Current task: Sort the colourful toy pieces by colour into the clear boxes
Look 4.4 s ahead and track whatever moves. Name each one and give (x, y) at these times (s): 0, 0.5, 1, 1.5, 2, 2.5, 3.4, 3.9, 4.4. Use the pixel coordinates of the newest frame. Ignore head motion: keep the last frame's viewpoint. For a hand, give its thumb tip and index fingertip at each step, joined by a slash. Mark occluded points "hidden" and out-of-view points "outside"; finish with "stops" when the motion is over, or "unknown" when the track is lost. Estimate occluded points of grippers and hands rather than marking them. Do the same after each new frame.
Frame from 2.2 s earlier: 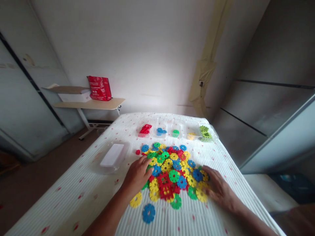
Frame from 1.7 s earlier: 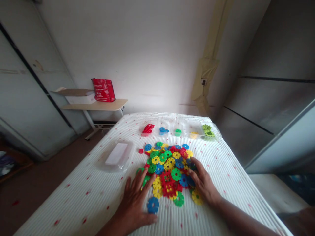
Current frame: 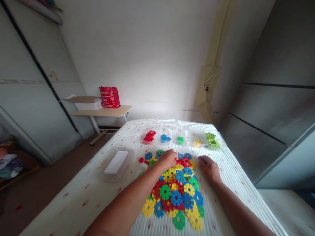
red toy piece: (178, 162) (179, 162) (180, 161) (181, 162) (159, 151) (148, 132) hidden hidden hidden
left hand: (174, 161)/(178, 162) (177, 164)/(180, 163) (180, 165)/(182, 163) (178, 162)/(181, 165) (163, 148)/(161, 149) (149, 126)/(148, 126) (145, 166)/(151, 162) (148, 166)/(153, 163) (148, 166)/(153, 163)
right hand: (201, 160)/(198, 160) (200, 160)/(198, 160) (200, 160)/(197, 160) (200, 160)/(198, 161) (200, 161)/(197, 161) (199, 161)/(197, 161) (199, 163)/(197, 162) (194, 166)/(192, 166) (183, 175)/(181, 168)

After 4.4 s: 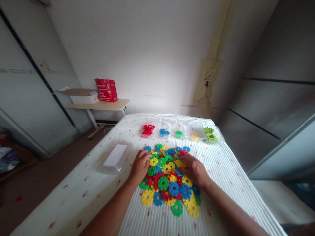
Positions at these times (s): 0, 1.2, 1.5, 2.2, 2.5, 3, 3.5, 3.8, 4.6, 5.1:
yellow toy disc: (181, 164) (200, 140) (195, 137) hidden hidden hidden hidden hidden hidden hidden
left hand: (147, 159)/(152, 156) (147, 158)/(152, 157) (147, 159)/(152, 157) (146, 159)/(152, 157) (146, 159)/(152, 157) (140, 156)/(145, 152) (143, 155)/(150, 148) (146, 152)/(151, 150) (146, 151)/(150, 149) (146, 149)/(150, 145)
right hand: (181, 167)/(179, 161) (198, 143)/(199, 137) (198, 130)/(200, 128) (200, 154)/(199, 156) stops

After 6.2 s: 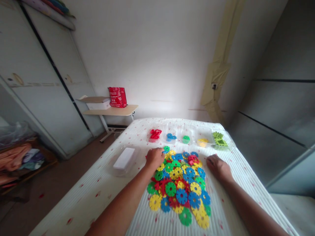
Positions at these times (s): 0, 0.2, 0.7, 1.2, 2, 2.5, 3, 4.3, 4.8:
blue toy disc: (163, 152) (163, 150) (170, 135) (171, 136) hidden hidden hidden hidden hidden
green toy disc: (166, 149) (166, 149) (166, 149) (166, 149) (168, 152) (168, 153) (168, 152) (159, 161) (161, 163)
left hand: (162, 154)/(164, 152) (160, 151)/(162, 150) (166, 133)/(166, 129) (154, 157)/(159, 155) (165, 152)/(168, 152) (166, 155)/(168, 152) (165, 155)/(166, 157) (153, 163)/(157, 157) (156, 165)/(158, 155)
right hand: (208, 160)/(207, 163) (208, 160)/(207, 163) (208, 160)/(207, 163) (208, 160)/(207, 163) (209, 160)/(207, 163) (208, 160)/(208, 163) (208, 160)/(207, 162) (174, 169)/(170, 165) (172, 169)/(167, 163)

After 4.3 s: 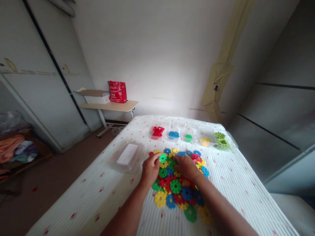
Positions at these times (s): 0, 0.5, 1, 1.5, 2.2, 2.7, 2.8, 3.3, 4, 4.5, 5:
green toy disc: (163, 158) (166, 160) (176, 159) (191, 136) (193, 137) (193, 137) (193, 137) hidden hidden hidden hidden
green toy disc: (173, 162) (173, 162) (177, 160) (188, 136) (188, 135) (188, 135) (188, 135) hidden hidden hidden hidden
small red toy piece: (151, 154) (151, 154) (151, 154) (151, 154) (151, 154) (151, 154) (151, 154) (149, 155) (155, 169) (154, 160) (157, 130)
left hand: (158, 160)/(162, 154) (161, 162)/(163, 152) (162, 162)/(165, 153) (159, 162)/(163, 155) (162, 162)/(166, 157) (159, 161)/(164, 157) (158, 161)/(163, 157) (150, 161)/(156, 152) (152, 173)/(157, 170) (153, 161)/(157, 161) (156, 129)/(156, 128)
right hand: (178, 167)/(174, 162) (178, 166)/(172, 160) (182, 160)/(180, 159) (197, 142)/(194, 140) (208, 163)/(206, 165) stops

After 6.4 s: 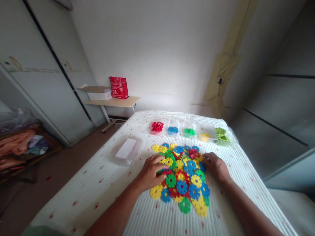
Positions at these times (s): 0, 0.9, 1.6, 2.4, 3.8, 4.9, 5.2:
red toy piece: (166, 174) (165, 173) (166, 167) (165, 169) (156, 124) (158, 125) hidden
blue toy disc: hidden hidden hidden hidden hidden (204, 164) (198, 159)
left hand: (164, 174)/(169, 169) (162, 178)/(171, 165) (164, 173)/(170, 157) (151, 158)/(158, 154) (149, 159)/(155, 155) (152, 159)/(155, 158) (152, 159)/(156, 158)
right hand: (204, 158)/(202, 159) (189, 180)/(179, 171) (190, 168)/(186, 161) (170, 170)/(164, 160) (161, 126)/(161, 121) (206, 168)/(202, 164) (200, 160)/(195, 156)

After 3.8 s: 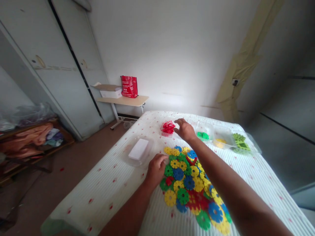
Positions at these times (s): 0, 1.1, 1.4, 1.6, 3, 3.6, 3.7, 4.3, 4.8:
blue toy disc: hidden (222, 172) (217, 166) (212, 168) (211, 151) (210, 155) (211, 155) (203, 151) (203, 151)
right hand: (176, 128)/(175, 123) (225, 177)/(220, 172) (220, 169)/(213, 163) (214, 171)/(206, 163) (214, 153)/(209, 149) (211, 157)/(210, 154) (212, 157)/(213, 155) (204, 154)/(201, 149) (204, 157)/(203, 151)

